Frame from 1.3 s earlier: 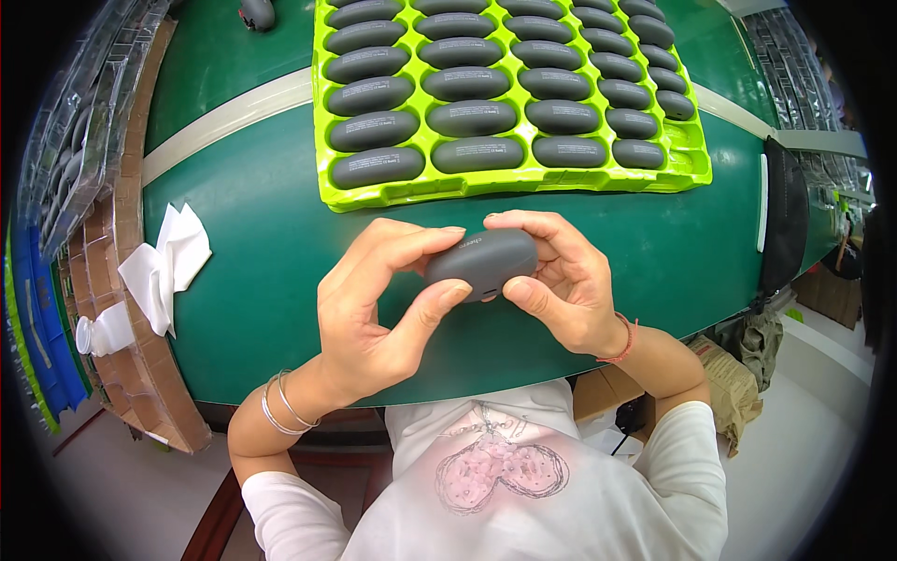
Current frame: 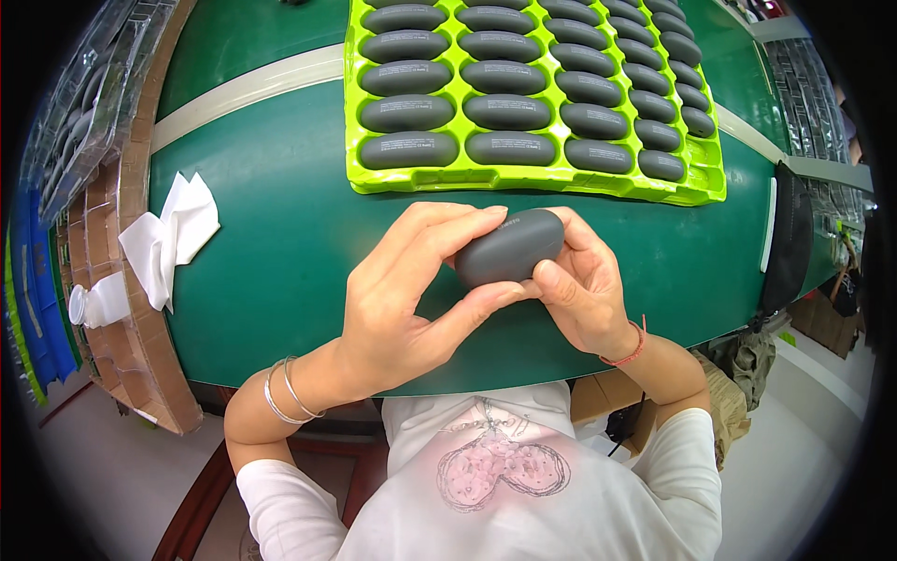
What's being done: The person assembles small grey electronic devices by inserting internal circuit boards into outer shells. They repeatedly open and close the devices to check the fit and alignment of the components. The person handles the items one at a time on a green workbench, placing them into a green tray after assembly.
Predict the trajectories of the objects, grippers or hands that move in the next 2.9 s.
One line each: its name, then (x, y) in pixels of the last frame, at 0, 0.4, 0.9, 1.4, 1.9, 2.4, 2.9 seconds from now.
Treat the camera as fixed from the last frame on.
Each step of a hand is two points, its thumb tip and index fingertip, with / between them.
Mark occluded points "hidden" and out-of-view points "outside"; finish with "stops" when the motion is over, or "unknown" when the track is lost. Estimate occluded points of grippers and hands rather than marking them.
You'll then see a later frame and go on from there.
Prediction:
grey oval earbud charging case: (509, 248) (511, 263) (512, 255) (510, 257) (520, 255) (519, 256) (567, 226)
left hand: (504, 288)/(498, 217) (491, 272)/(486, 228) (431, 224)/(477, 206) (456, 249)/(480, 218) (418, 223)/(473, 213) (495, 283)/(483, 206) (473, 263)/(481, 218)
right hand: (539, 269)/(518, 220) (513, 304)/(515, 244) (516, 298)/(518, 239) (515, 299)/(518, 238) (531, 276)/(526, 219) (521, 290)/(528, 216) (566, 257)/(570, 188)

